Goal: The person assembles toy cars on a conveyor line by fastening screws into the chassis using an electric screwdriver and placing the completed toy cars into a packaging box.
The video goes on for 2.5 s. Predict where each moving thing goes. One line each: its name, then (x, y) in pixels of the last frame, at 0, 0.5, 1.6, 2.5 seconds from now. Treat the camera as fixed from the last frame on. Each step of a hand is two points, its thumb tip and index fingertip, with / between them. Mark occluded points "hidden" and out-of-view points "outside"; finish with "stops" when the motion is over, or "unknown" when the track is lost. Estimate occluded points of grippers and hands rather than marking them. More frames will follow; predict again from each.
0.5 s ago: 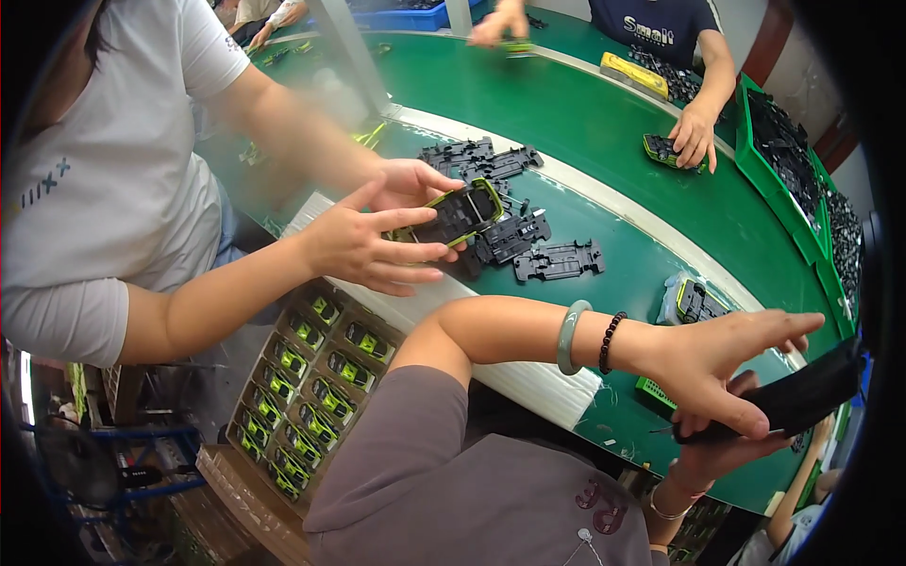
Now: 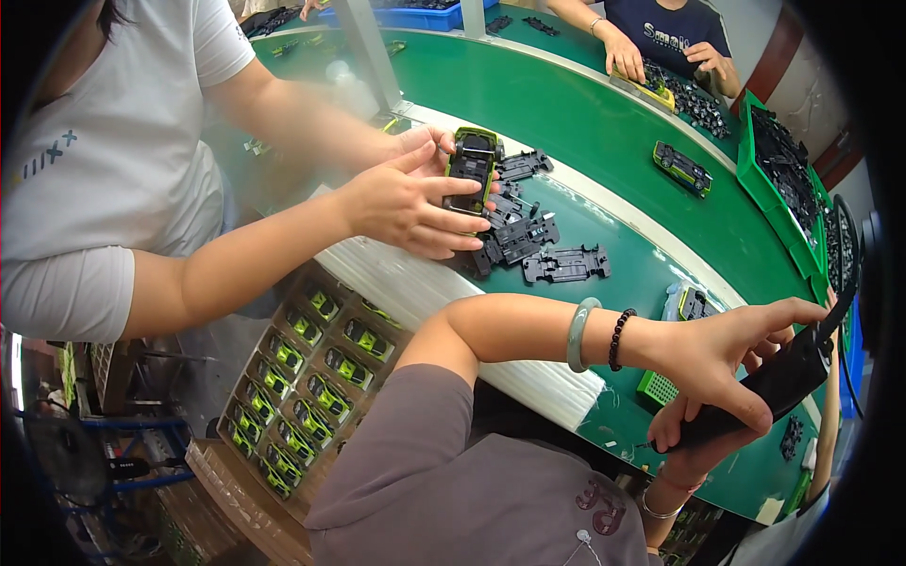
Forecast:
black electric screwdriver: (764, 395) (774, 389) (776, 375) (815, 358)
left hand: (751, 428)/(814, 300) (764, 417)/(804, 319) (733, 404)/(804, 325) (682, 335)/(710, 322)
right hand: (775, 426)/(702, 391) (786, 415)/(732, 371) (778, 397)/(710, 410) (808, 401)/(781, 332)

